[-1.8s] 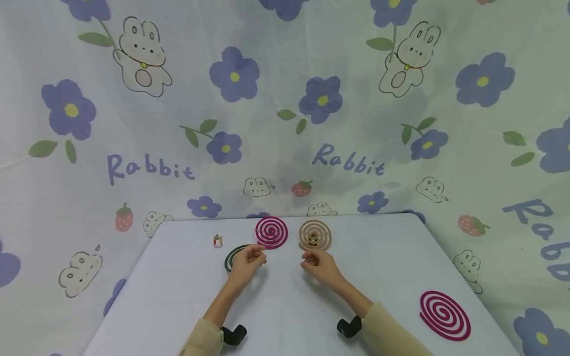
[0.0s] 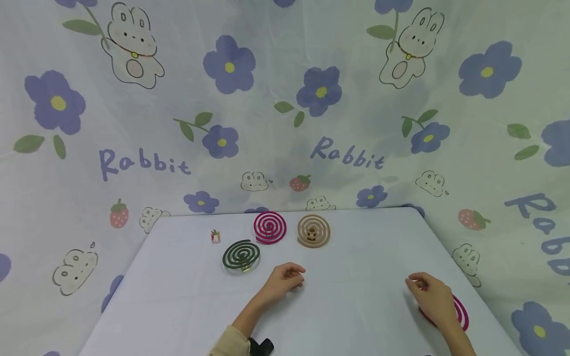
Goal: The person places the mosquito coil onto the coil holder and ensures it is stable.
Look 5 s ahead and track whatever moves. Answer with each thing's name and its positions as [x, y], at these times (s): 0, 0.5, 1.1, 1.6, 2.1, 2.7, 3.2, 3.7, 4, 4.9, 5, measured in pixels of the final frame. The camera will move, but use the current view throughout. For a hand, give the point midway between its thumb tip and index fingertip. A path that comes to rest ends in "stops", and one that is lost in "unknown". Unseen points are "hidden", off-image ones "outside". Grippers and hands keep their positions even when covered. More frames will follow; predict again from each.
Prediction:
magenta spiral mosquito coil: [446, 310] [446, 310] [442, 308] [436, 304] [418, 294] [396, 284] [386, 280] [376, 278] [371, 276] [364, 273] [364, 273]
left hand: [298, 279] [301, 276] [303, 275] [308, 274] [313, 276] [321, 277] [329, 276] [334, 273] [335, 271] [339, 270] [340, 270]
right hand: [406, 283] [449, 291] [458, 312] [452, 311] [434, 298] [410, 287] [399, 281] [388, 278] [383, 276] [376, 281] [375, 282]

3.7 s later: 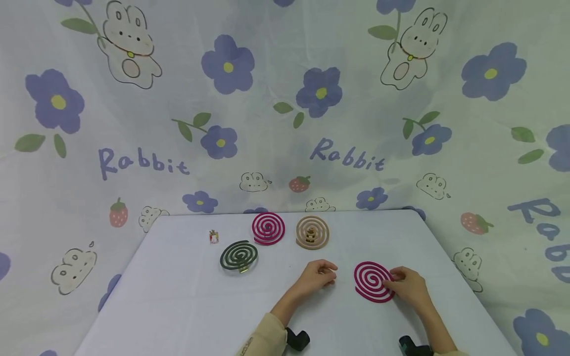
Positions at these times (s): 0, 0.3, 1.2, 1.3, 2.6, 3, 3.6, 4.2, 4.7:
magenta spiral mosquito coil: [375, 282] [369, 280] [362, 277] [362, 277] [358, 276] [355, 274] [343, 274] [329, 276] [313, 274]
left hand: [332, 276] [333, 274] [338, 273] [339, 273] [338, 273] [336, 271] [325, 272] [311, 275] [297, 273]
right hand: [387, 281] [382, 279] [375, 285] [374, 286] [368, 284] [365, 282] [352, 280] [339, 276] [321, 274]

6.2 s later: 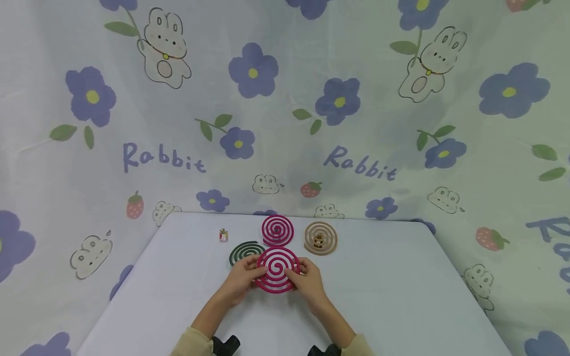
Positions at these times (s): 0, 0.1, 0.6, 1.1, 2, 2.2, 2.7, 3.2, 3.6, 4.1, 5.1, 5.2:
magenta spiral mosquito coil: [278, 270] [275, 268] [262, 266] [252, 257] [228, 229] [226, 221] [218, 200] [216, 201] [218, 205] [220, 211] [221, 223] [221, 224]
left hand: [261, 265] [258, 265] [246, 262] [236, 255] [211, 225] [208, 216] [202, 196] [200, 197] [203, 203] [206, 207] [208, 219] [208, 221]
right hand: [281, 269] [278, 268] [266, 264] [254, 256] [230, 226] [227, 217] [219, 197] [216, 199] [218, 204] [221, 209] [222, 221] [221, 222]

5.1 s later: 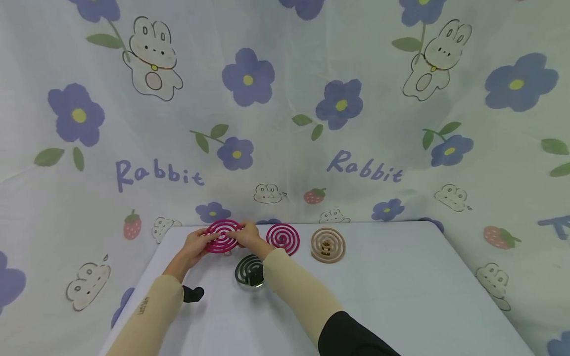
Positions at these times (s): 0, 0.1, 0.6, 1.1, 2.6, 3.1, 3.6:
left hand: [209, 233] [208, 235] [209, 238] [209, 240] [210, 242] stops

